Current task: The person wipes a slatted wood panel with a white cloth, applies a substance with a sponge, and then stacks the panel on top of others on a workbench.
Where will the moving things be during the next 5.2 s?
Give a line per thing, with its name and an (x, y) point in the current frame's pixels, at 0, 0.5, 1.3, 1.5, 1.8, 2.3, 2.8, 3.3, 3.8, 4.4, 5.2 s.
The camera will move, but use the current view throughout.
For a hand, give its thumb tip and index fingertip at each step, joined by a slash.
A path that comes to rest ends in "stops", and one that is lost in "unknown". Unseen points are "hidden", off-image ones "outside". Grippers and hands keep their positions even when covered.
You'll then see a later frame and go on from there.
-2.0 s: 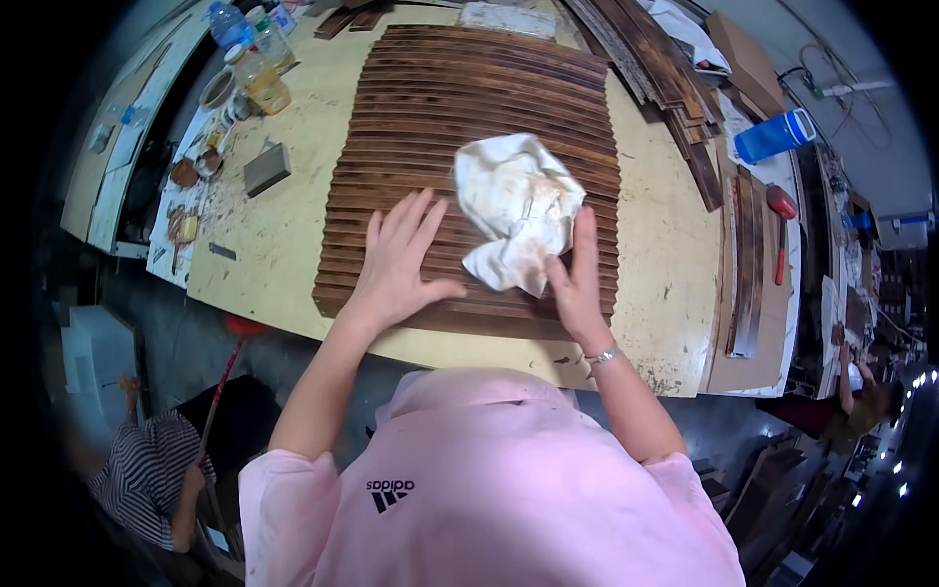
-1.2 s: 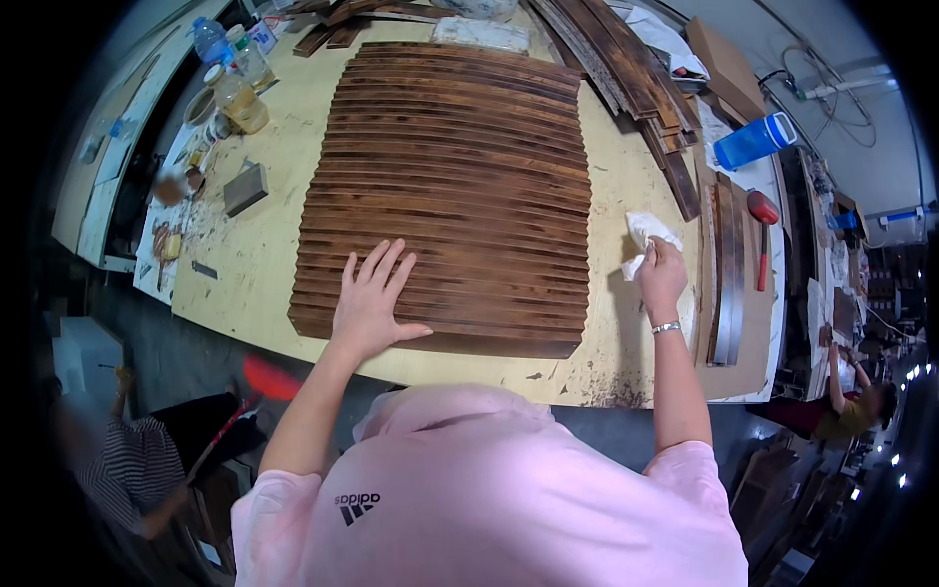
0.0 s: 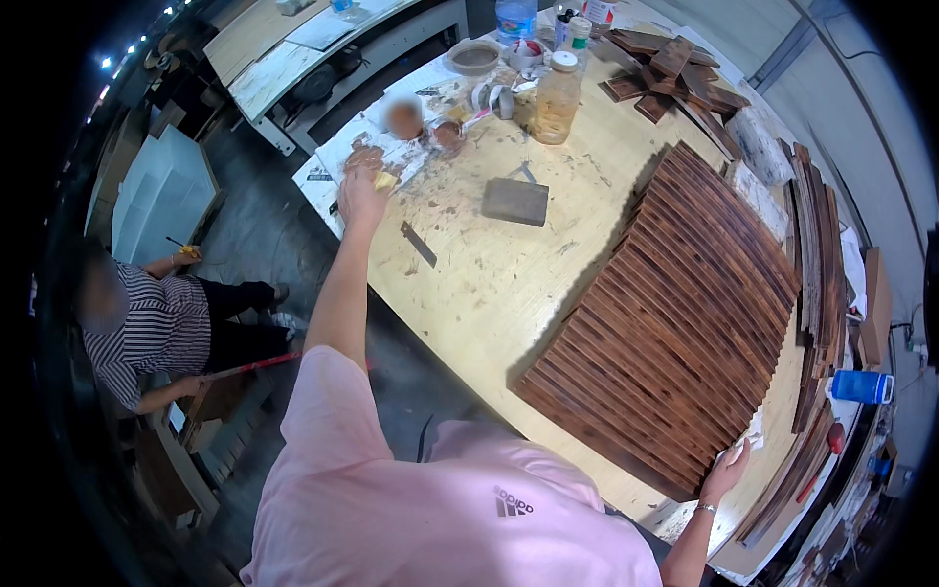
stained white cloth: (751, 436) (747, 429) (743, 428) (742, 429) (742, 428) (741, 427) (742, 425) (748, 433) (763, 426) (769, 407) (701, 372)
small yellow sponge: (384, 179) (478, 168) (762, 408) (764, 403) (756, 387) (724, 353) (488, 242) (370, 191) (369, 199) stops
left hand: (384, 189)/(372, 179) (469, 167)/(465, 163) (738, 396)/(752, 400) (738, 393)/(755, 398) (732, 378)/(746, 383) (697, 341)/(714, 348) (478, 248)/(484, 232) (365, 196)/(362, 183) (627, 313)/(648, 293) (642, 326)/(663, 304) (673, 431)/(685, 413)
right hand: (731, 450)/(746, 439) (720, 446)/(736, 436) (709, 432)/(729, 423) (709, 433)/(728, 423) (710, 435)/(729, 425) (710, 433)/(728, 423) (714, 434)/(726, 424) (731, 441)/(740, 433) (768, 422)/(775, 416) (762, 429)/(764, 420) (661, 453)/(711, 411)

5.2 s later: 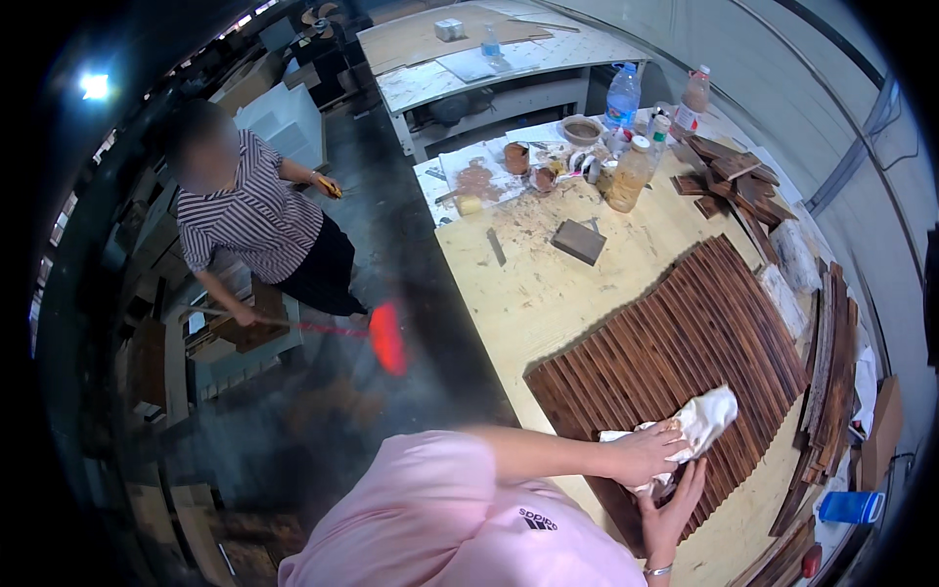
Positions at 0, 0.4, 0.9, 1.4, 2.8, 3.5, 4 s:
stained white cloth: (693, 427) (686, 444) (589, 316) (617, 363) (624, 359) (544, 277) (579, 285)
left hand: (654, 477)/(669, 465) (659, 483)/(678, 467) (588, 323)/(596, 299) (622, 408)/(637, 387) (632, 415)/(644, 387) (539, 282)/(547, 274) (584, 288)/(588, 279)
right hand: (637, 492)/(694, 461) (598, 499)/(651, 476) (602, 494)/(668, 472) (705, 497)/(738, 498) (644, 476)/(681, 464) (635, 480)/(674, 468) (635, 482)/(675, 468)

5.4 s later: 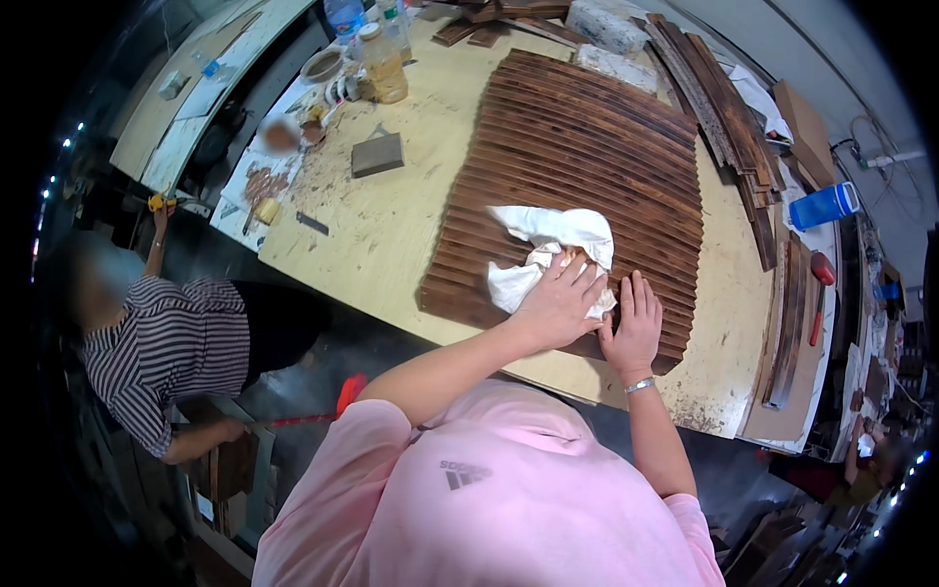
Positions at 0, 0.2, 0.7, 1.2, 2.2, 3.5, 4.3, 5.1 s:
stained white cloth: (558, 252) (526, 234) (505, 114) (696, 150) (512, 69) (459, 108) (618, 214) (619, 216)
left hand: (597, 323)/(602, 276) (539, 312)/(557, 276) (539, 119)/(529, 97) (727, 178)/(737, 175) (561, 89)/(551, 69) (456, 110)/(458, 102) (614, 227)/(612, 191) (610, 227)/(608, 192)
right hand: (605, 315)/(627, 278) (601, 316)/(624, 279) (585, 326)/(612, 287) (582, 337)/(607, 297) (589, 339)/(615, 300) (601, 324)/(618, 284) (623, 301)/(638, 269) (620, 299)/(633, 268)

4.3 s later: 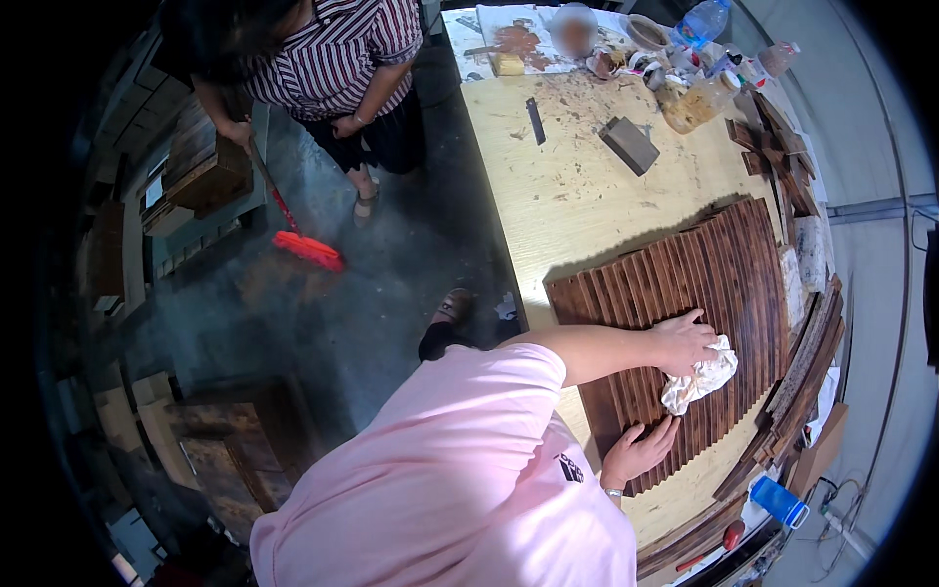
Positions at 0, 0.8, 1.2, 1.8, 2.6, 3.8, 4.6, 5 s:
stained white cloth: (703, 373) (701, 374) (701, 372) (702, 371) (693, 328) (624, 195) (642, 266) (617, 173)
left hand: (692, 377)/(715, 356) (690, 374)/(712, 353) (688, 373)/(711, 351) (687, 369)/(710, 350) (681, 353)/(697, 340) (626, 203)/(630, 201) (626, 291)/(641, 295) (631, 317)/(665, 268)

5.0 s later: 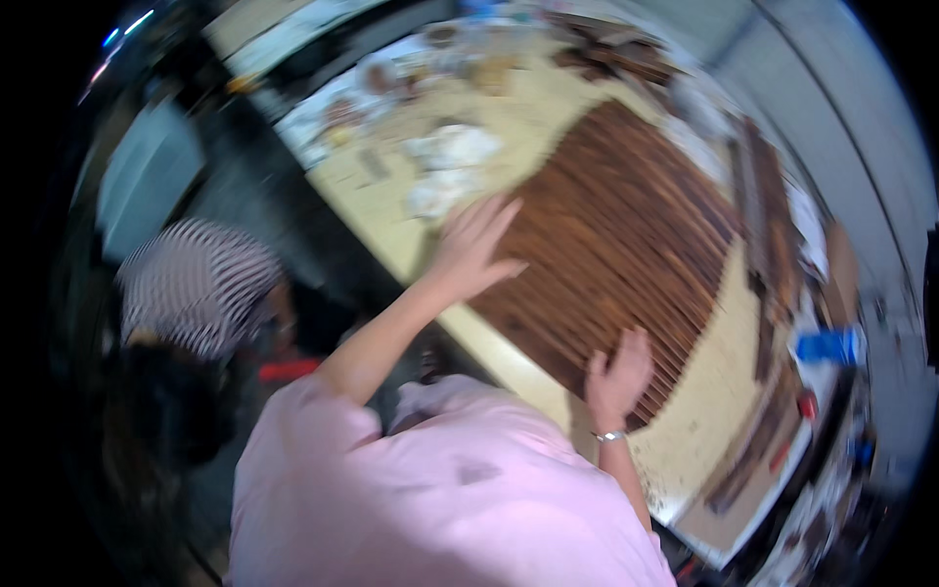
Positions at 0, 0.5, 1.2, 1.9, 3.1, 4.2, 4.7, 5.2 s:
slatted brown wood panel: (609, 258) (609, 258) (591, 252) (598, 252) (597, 259) (602, 245) (599, 262) (609, 258)
left hand: (516, 263)/(513, 204) (519, 355)/(522, 364) (533, 340)/(543, 364) (534, 337)/(542, 366) (535, 158)/(543, 171) (583, 111)/(577, 105) (569, 114)/(563, 104) (517, 124)/(525, 137)
right hand: (602, 355)/(629, 331) (668, 286)/(686, 271) (697, 192)/(710, 198) (701, 199)/(708, 197) (729, 248)/(728, 243) (734, 259)/(734, 252) (736, 251)/(730, 247) (733, 322)/(706, 306)

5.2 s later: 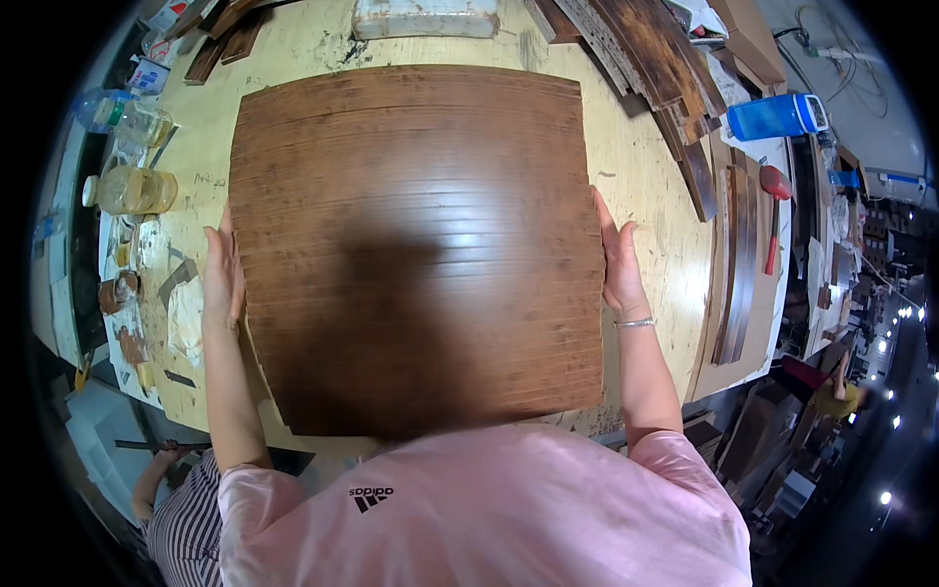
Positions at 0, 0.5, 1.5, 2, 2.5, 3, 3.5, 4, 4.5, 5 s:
stained white cloth: (185, 317) (185, 317) (185, 317) (185, 317) (185, 317) (185, 317) (185, 317) (185, 317) (185, 317) (202, 326)
slatted brown wood panel: (421, 239) (420, 244) (427, 261) (417, 264) (410, 256) (407, 251) (417, 253) (412, 257) (404, 262) (389, 250)
left hand: (205, 221)/(235, 196) (228, 210)/(244, 184) (235, 364)/(261, 328) (243, 330)/(258, 296) (243, 312)/(260, 278) (255, 305)/(260, 273) (238, 335)/(244, 302) (267, 306)/(251, 280) (265, 303)/(246, 282) (210, 340)/(190, 325)
right hand: (638, 209)/(590, 189) (609, 196)/(582, 173) (621, 338)/(592, 297) (625, 304)/(593, 267) (622, 289)/(592, 255) (609, 283)/(590, 248) (627, 290)/(602, 255) (601, 245)/(589, 213) (586, 271)/(610, 227) (428, 303)/(446, 245)

